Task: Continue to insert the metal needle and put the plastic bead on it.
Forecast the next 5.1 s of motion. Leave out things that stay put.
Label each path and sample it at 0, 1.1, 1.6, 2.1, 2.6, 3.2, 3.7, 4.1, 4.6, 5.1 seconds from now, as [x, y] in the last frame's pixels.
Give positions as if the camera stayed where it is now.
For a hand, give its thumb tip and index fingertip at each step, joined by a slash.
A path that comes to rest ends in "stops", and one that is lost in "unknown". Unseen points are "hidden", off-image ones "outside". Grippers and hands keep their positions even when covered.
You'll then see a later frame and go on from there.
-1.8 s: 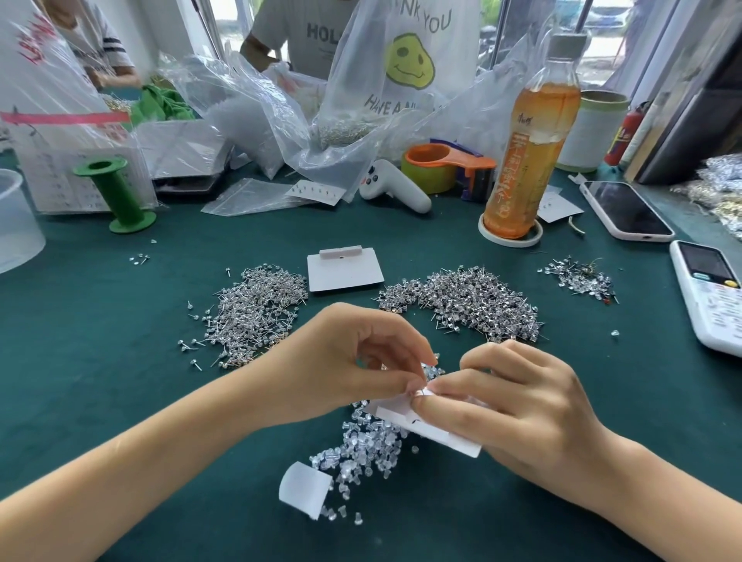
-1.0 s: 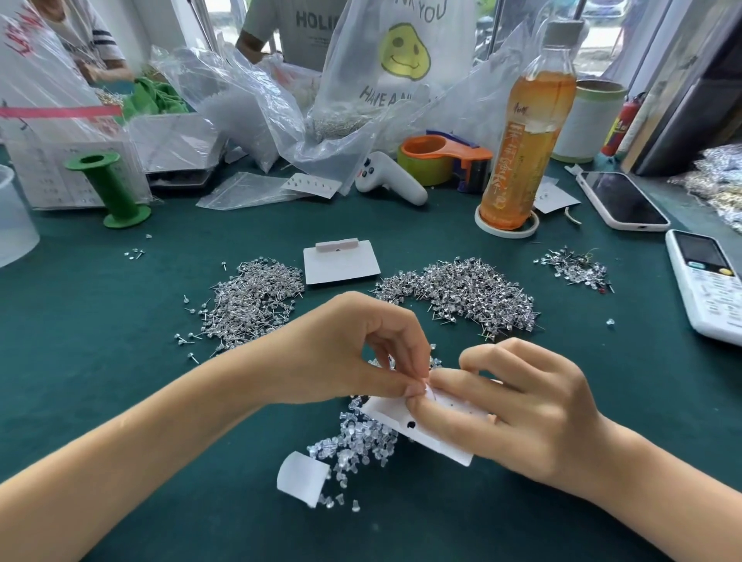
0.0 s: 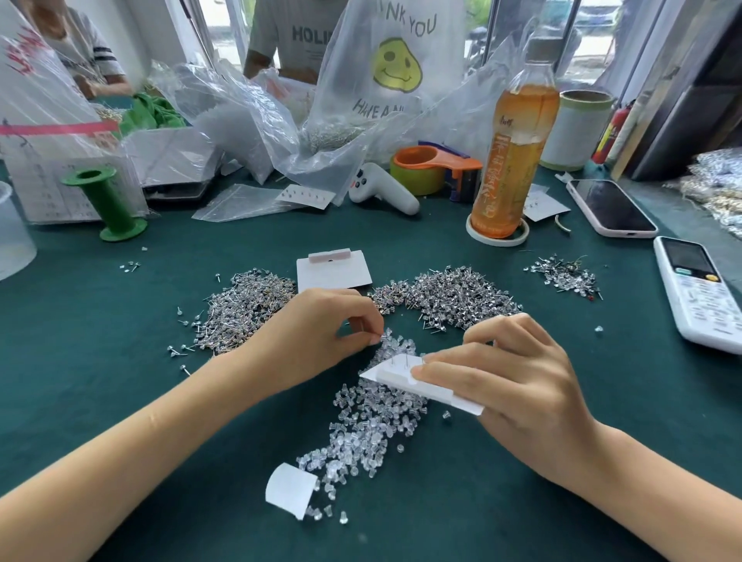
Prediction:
white earring display card: [417, 381] [414, 391] [408, 416] [409, 418] [409, 417] [426, 391] [425, 400] [424, 402] [413, 408] [420, 319]
left hand: [375, 339]/[381, 336] [396, 332]/[396, 330] [420, 381]/[426, 382] [418, 383]/[427, 380] [424, 385]/[427, 387] [429, 376]/[430, 377] [426, 378]/[427, 381] [423, 384]/[427, 383] [421, 389]/[422, 390] [413, 358]/[415, 261]
right hand: [458, 341]/[424, 358] [445, 351]/[420, 368] [424, 365]/[409, 379] [425, 370]/[412, 383] [426, 370]/[410, 384] [426, 368]/[448, 367] [431, 361]/[450, 382] [436, 357]/[448, 379] [432, 358]/[449, 390] [406, 327]/[425, 314]

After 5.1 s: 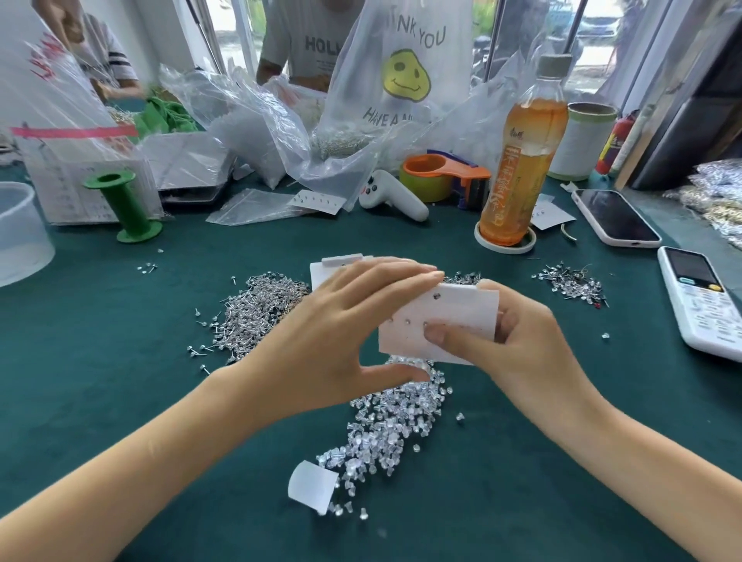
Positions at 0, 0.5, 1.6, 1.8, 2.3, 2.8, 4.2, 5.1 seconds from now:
white earring display card: [438, 323] [274, 258] [275, 298] [284, 308] [291, 311] [280, 304] [289, 319] [291, 316]
left hand: [431, 361]/[433, 268] [284, 294]/[265, 227] [282, 330]/[272, 259] [292, 342]/[282, 264] [294, 341]/[281, 261] [285, 334]/[272, 254] [295, 351]/[287, 265] [294, 349]/[283, 263]
right hand: [426, 331]/[442, 318] [319, 318]/[328, 311] [296, 305]/[302, 311] [312, 280]/[313, 286] [313, 297]/[313, 301] [316, 258]/[333, 266] [338, 302]/[332, 305] [330, 305]/[314, 294]

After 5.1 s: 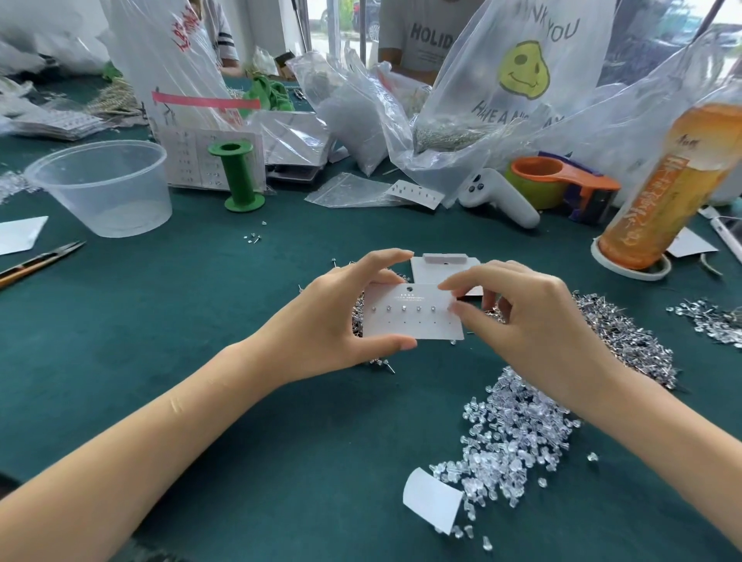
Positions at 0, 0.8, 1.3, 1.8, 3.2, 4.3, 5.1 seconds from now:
white earring display card: [412, 312] [425, 324] [547, 283] [598, 344] [552, 420] [557, 432] [551, 431]
left hand: [413, 347]/[412, 255] [427, 361]/[427, 257] [440, 322]/[444, 291] [492, 392]/[501, 387] [598, 401]/[582, 398] [579, 422]/[589, 424] [583, 419]/[587, 420]
right hand: [452, 307]/[440, 293] [436, 321]/[435, 326] [582, 291]/[570, 278] [629, 357]/[627, 351] [603, 398]/[581, 403] [593, 407]/[584, 414] [596, 405]/[572, 415]

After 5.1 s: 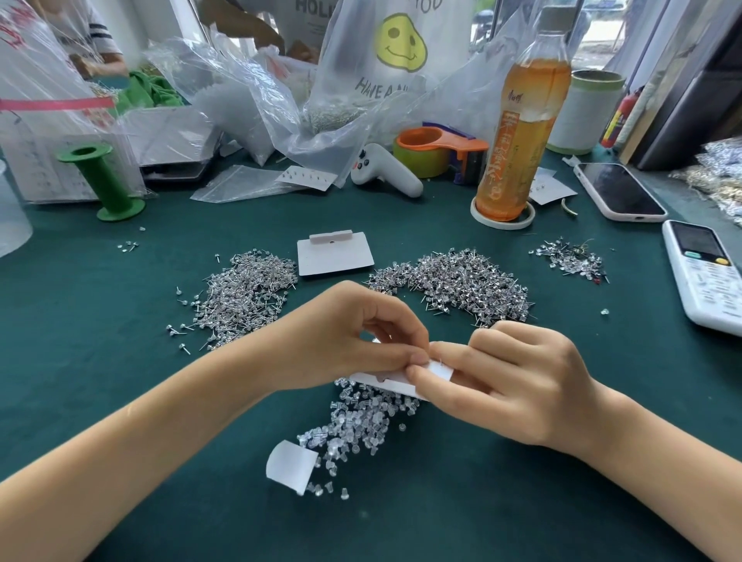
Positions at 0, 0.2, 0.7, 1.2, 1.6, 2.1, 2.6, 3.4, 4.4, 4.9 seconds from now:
white earring display card: [401, 378] [401, 379] [477, 265] [492, 246] [493, 245] [490, 248] [400, 354] [395, 370] [392, 376] [375, 382]
left hand: [423, 361]/[427, 361] [420, 364]/[427, 361] [380, 259]/[387, 275] [455, 403]/[455, 391] [454, 371]/[454, 377] [375, 271]/[374, 274] [407, 297]/[410, 276] [432, 338]/[435, 322] [412, 352]/[434, 342] [416, 362]/[426, 350]
right hand: [438, 346]/[416, 360] [435, 352]/[414, 361] [508, 264]/[506, 264] [523, 250]/[537, 231] [523, 251]/[535, 234] [520, 254]/[534, 238] [447, 341]/[423, 343] [426, 353]/[411, 355] [430, 341]/[393, 354] [410, 352]/[388, 361]

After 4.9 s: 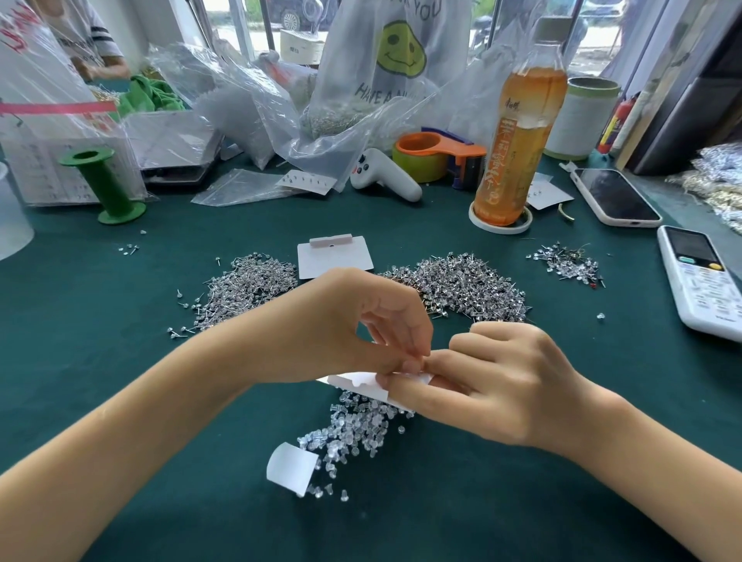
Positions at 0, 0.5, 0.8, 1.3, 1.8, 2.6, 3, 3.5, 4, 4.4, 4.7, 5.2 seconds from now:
white earring display card: [376, 386] [377, 374] [380, 376] [376, 372] [398, 300] [363, 236] [379, 266] [390, 293] [400, 306] [399, 309] [401, 313] [405, 312]
left hand: [416, 365]/[426, 354] [415, 359]/[428, 339] [417, 357]/[427, 342] [417, 359]/[423, 343] [376, 222]/[396, 232] [378, 267]/[357, 188] [390, 302]/[371, 213] [403, 330]/[386, 236] [407, 333]/[394, 239] [409, 337]/[394, 241] [407, 343]/[396, 247] [406, 341]/[391, 264]
right hand: [410, 356]/[388, 365] [421, 338]/[396, 358] [424, 335]/[396, 357] [415, 344]/[404, 359] [419, 306]/[410, 296] [451, 301]/[452, 286] [445, 332]/[449, 319] [432, 287]/[430, 276] [373, 323]/[372, 316] [378, 318]/[380, 316] [385, 324]/[383, 319] [381, 322]/[376, 313]

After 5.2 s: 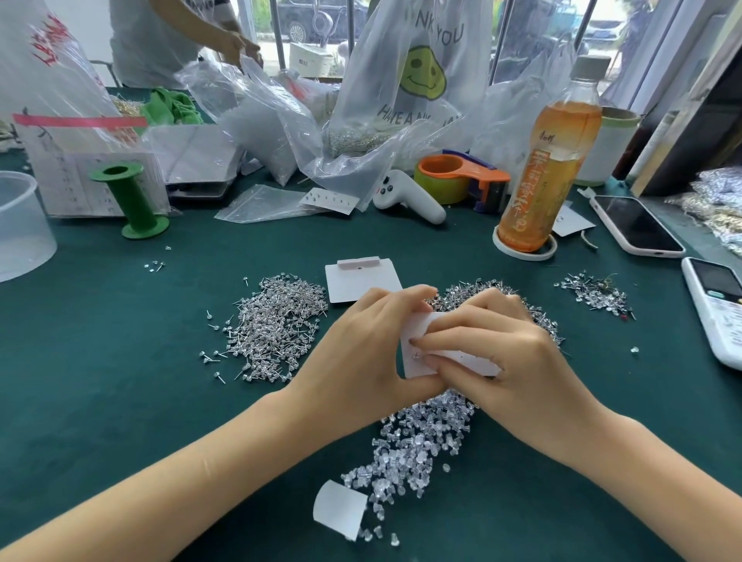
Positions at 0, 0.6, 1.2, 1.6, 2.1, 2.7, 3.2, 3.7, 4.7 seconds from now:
white earring display card: [446, 344] [436, 344] [428, 346] [441, 358] [440, 351] [430, 312] [457, 328] [464, 330] [501, 330]
left hand: [448, 374]/[431, 295] [454, 381]/[424, 275] [448, 384]/[423, 278] [461, 398]/[441, 285] [457, 391]/[436, 280] [451, 349]/[411, 246] [447, 371]/[431, 265] [458, 365]/[440, 270] [400, 362]/[406, 359]
right hand: [426, 356]/[419, 346] [486, 355]/[490, 349] [485, 332]/[486, 326] [438, 357]/[448, 355] [440, 359]/[425, 343] [432, 364]/[421, 355] [427, 360]/[409, 338] [436, 365]/[415, 348] [464, 353]/[469, 330]

